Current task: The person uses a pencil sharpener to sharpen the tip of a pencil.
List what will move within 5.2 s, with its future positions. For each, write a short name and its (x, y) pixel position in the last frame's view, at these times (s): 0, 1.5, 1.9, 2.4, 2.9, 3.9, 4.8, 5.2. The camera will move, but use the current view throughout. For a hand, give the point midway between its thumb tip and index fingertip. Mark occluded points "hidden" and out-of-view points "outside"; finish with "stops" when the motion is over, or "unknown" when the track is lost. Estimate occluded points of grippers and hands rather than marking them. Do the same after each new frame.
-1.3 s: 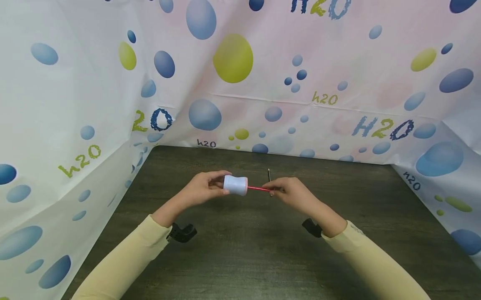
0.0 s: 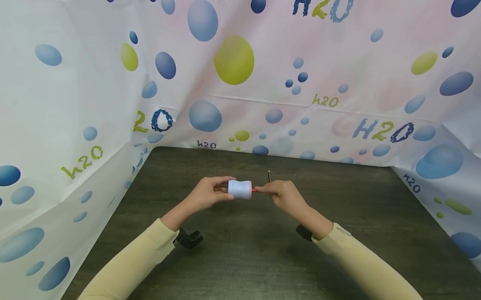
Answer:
right hand: (261, 191) (262, 192) (263, 193) (268, 187) (263, 192) (268, 190) (270, 186) (268, 189)

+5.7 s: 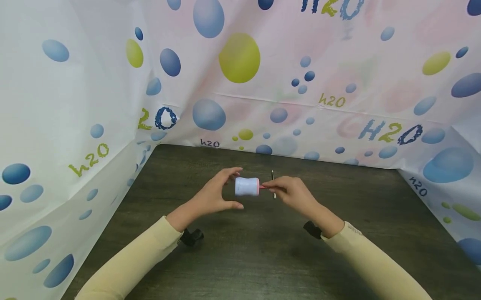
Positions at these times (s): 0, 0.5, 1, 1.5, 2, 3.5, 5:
light blue pencil sharpener with pink end: (247, 187) (248, 189) (253, 199) (255, 186) stops
red pencil: (265, 187) (264, 188) (271, 197) (271, 186) (267, 190) (270, 193) (269, 188)
left hand: (241, 187) (239, 192) (244, 202) (242, 187) (243, 194) (244, 191) (241, 186)

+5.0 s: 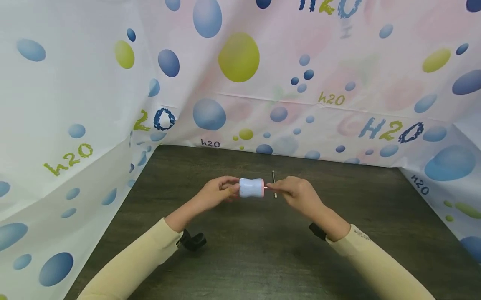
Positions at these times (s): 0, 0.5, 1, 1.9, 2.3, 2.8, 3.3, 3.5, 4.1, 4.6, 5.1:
red pencil: (268, 187) (264, 191) (268, 195) (264, 191) (270, 195) (268, 181) (265, 191) (266, 191) (269, 189) (265, 188) (270, 197)
left hand: (241, 185) (239, 189) (240, 195) (239, 192) (242, 192) (235, 174) (240, 192) (242, 194) (243, 188) (241, 189) (242, 195)

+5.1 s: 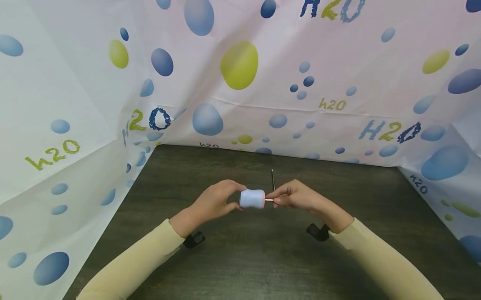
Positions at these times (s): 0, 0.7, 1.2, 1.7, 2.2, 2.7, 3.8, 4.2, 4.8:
red pencil: (271, 200) (265, 189) (267, 202) (269, 193) (265, 191) (268, 195) (271, 194) (268, 189) (272, 192)
left hand: (242, 199) (240, 190) (240, 201) (239, 184) (242, 193) (241, 195) (243, 196) (241, 189) (245, 196)
right hand: (270, 199) (273, 188) (266, 200) (268, 195) (272, 193) (266, 196) (270, 195) stops

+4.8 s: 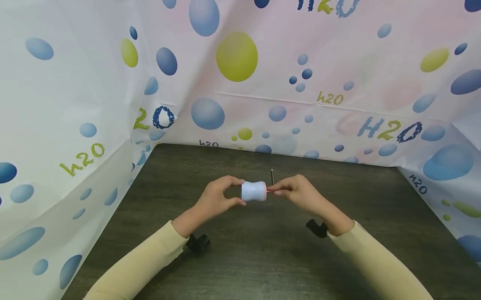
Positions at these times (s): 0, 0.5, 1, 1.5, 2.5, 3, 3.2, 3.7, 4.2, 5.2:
left hand: (244, 196) (239, 179) (240, 193) (240, 191) (245, 196) (243, 194) (241, 196) (244, 197) (241, 193) (241, 187)

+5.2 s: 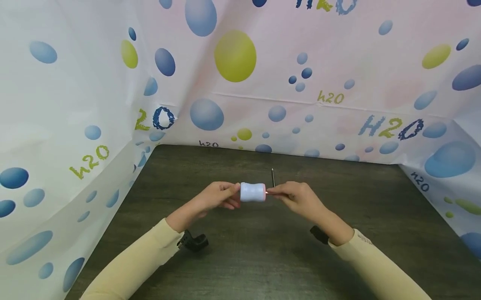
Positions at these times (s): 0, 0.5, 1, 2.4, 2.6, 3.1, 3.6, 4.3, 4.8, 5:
light blue pencil sharpener with pink end: (253, 192) (254, 196) (253, 193) (252, 195) (250, 195) (250, 198) (248, 198) (228, 180) stops
red pencil: (269, 193) (271, 197) (271, 194) (269, 195) (268, 195) (269, 199) (269, 200) (288, 187) (288, 185) (288, 183)
left hand: (242, 187) (245, 197) (242, 188) (242, 197) (241, 198) (239, 201) (237, 200) (217, 185) stops
right hand: (272, 195) (270, 199) (271, 197) (269, 197) (268, 197) (269, 199) (270, 200) (289, 190) (290, 187) (290, 185)

